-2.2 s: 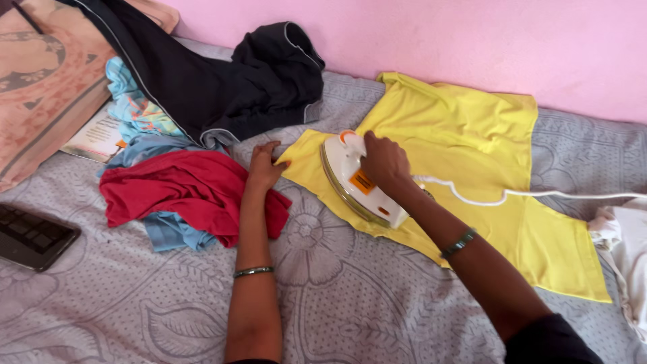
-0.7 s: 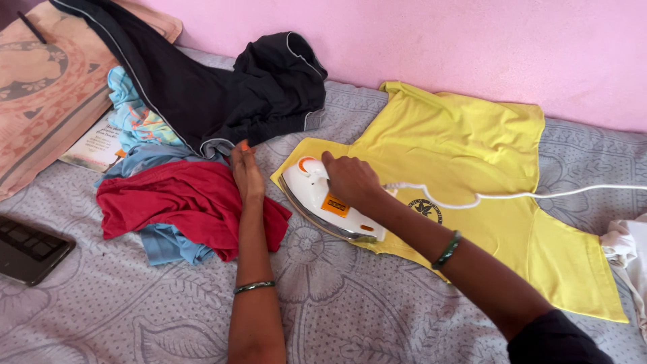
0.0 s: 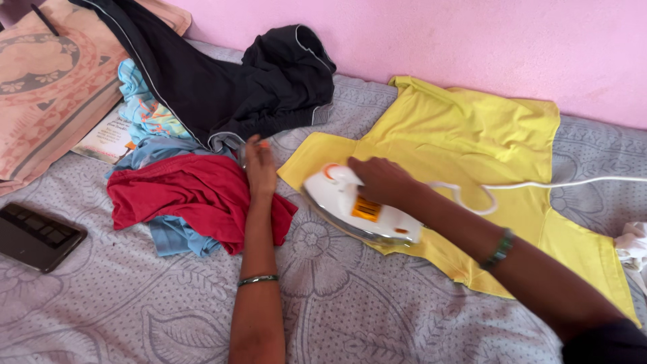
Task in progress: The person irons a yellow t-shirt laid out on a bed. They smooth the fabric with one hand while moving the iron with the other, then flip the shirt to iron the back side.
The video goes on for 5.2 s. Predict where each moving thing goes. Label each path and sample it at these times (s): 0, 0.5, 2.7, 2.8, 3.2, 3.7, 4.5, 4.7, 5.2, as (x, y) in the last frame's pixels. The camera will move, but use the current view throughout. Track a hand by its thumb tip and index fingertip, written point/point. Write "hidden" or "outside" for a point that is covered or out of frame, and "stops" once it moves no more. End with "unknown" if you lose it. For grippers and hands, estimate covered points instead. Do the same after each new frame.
white electric iron: (359, 206) (374, 198) outside outside outside outside outside outside outside
left hand: (265, 147)/(261, 136) (294, 161)/(289, 153) (304, 184)/(294, 171) (307, 185)/(296, 172) (412, 189)/(409, 171) outside outside outside outside
right hand: (359, 190)/(355, 169) (383, 171)/(386, 152) outside outside outside outside outside outside outside

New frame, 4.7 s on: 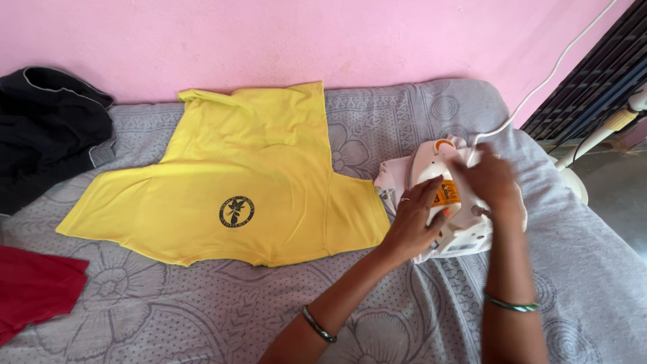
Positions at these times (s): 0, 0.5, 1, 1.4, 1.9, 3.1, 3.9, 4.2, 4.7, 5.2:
white electric iron: (450, 197) (438, 199) (438, 199) (438, 199) (438, 199) (391, 218) (294, 200) (288, 166) (305, 239) (289, 164)
yellow t-shirt: (244, 182) (244, 182) (244, 182) (244, 182) (252, 221) (227, 245) stops
left hand: (447, 212)/(439, 176) (396, 218)/(392, 186) (169, 282)/(161, 245) (136, 265)/(155, 244) (132, 335)/(144, 325) (151, 217)/(139, 220) (147, 229)/(145, 200) (151, 220)/(151, 197) (167, 182)/(162, 159) (159, 181)/(151, 154)
right hand: (455, 163)/(477, 150) (466, 189)/(461, 172) (493, 181)/(489, 161) (344, 245)/(323, 226) (410, 282)/(370, 271) (392, 190)/(411, 181) (301, 166)/(306, 163) (291, 137)/(296, 131) (315, 209)/(328, 201) (292, 139)/(300, 130)

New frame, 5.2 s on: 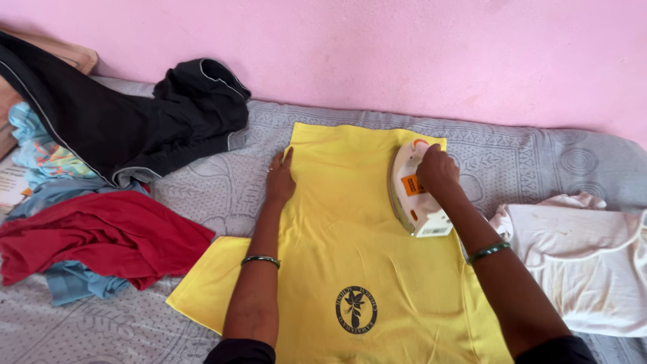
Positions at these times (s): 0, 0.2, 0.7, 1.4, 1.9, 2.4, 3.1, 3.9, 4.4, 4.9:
white electric iron: (418, 188) (422, 236) (392, 216) (401, 265) (335, 185) (345, 259) (310, 190) (291, 204) (368, 267) (356, 238)
left hand: (288, 173)/(289, 147) (291, 175)/(292, 156) (287, 193)/(285, 176) (288, 206)/(279, 209) (283, 217)/(273, 218) (270, 226)/(270, 220) (265, 227)/(265, 218) (233, 175)/(235, 167) (273, 185)/(273, 179) (280, 175)/(288, 157)
right hand: (426, 164)/(435, 157) (427, 211)/(438, 201) (394, 189)/(402, 179) (400, 239)/(410, 224) (334, 159)/(340, 152) (349, 231)/(354, 218) (312, 165)/(315, 158) (295, 176)/(297, 171) (371, 240)/(372, 220) (361, 213)/(364, 201)

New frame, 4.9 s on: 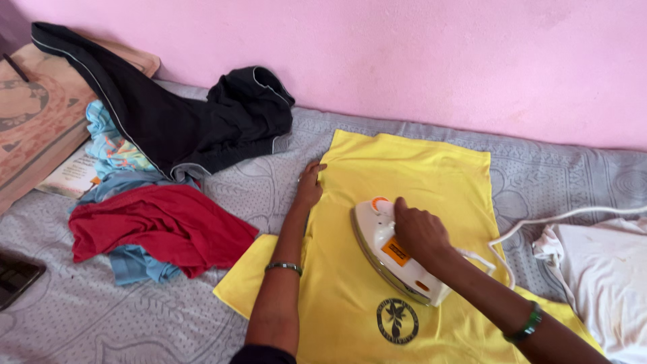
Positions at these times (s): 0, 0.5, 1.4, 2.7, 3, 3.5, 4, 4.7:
white electric iron: (397, 252) (350, 196) (406, 198) (488, 269) (474, 225) (479, 298) (417, 240) (483, 357)
left hand: (319, 185)/(327, 168) (307, 187)/(308, 176) (336, 194)/(330, 178) (321, 189)/(309, 193) (319, 204)/(310, 204) stops
right hand: (402, 227)/(406, 215) (354, 171)/(355, 164) (414, 173)/(417, 166) (501, 240)/(513, 232) (483, 198)/(491, 188) (489, 271)/(501, 253) (417, 218)/(418, 201) (487, 343)/(484, 309)

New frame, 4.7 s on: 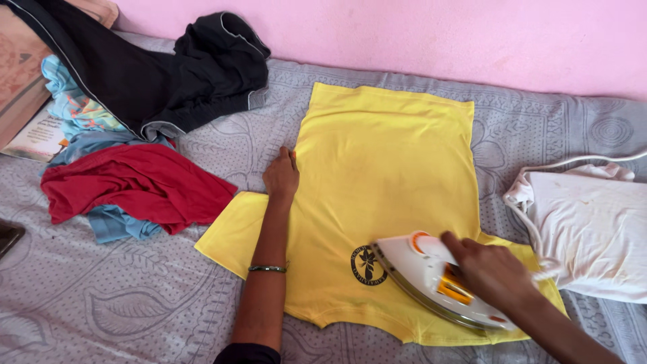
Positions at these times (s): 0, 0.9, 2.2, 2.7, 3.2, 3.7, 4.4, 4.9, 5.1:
white electric iron: (443, 281) (479, 152) hidden (584, 204) (595, 203) outside outside stops
left hand: (293, 153)/(286, 156) (293, 159)/(285, 161) (292, 160)/(284, 161) (291, 161)/(284, 162) (293, 163)/(284, 154) (294, 163)/(286, 157) (295, 171)/(285, 163) (264, 249)/(259, 212) (264, 308)/(279, 257)
right hand: (447, 269)/(446, 241) (490, 129)/(490, 119) unknown

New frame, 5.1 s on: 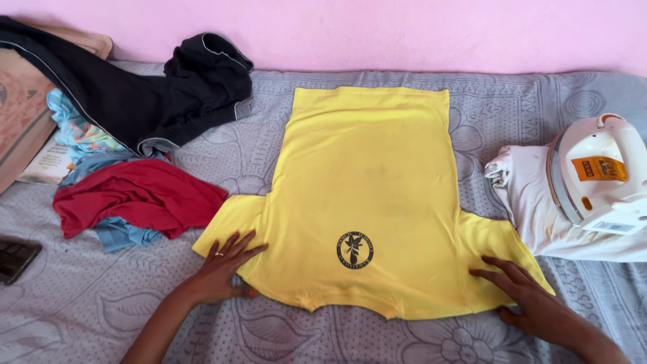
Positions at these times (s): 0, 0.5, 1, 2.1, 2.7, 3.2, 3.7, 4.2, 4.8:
white electric iron: (602, 175) (602, 175) (602, 175) (373, 165) (339, 145) (307, 120) (384, 167) (351, 122) (350, 122)
yellow t-shirt: (364, 204) (369, 211) (372, 216) stops
left hand: (254, 290)/(265, 243) (218, 270)/(256, 252) (286, 249)/(286, 218) (289, 144)/(286, 134) (296, 112)/(293, 91) (277, 130)/(272, 114) (303, 116)/(301, 106) (296, 96)/(300, 87) (296, 128)/(297, 111)
right hand: (502, 314)/(470, 269) (558, 309)/(502, 277) (597, 200)/(609, 194) (379, 158)/(386, 145) (338, 135)/(357, 135) (300, 108)/(320, 102) (382, 153)/(409, 154) (345, 118)/(372, 115) (344, 109)/(368, 106)

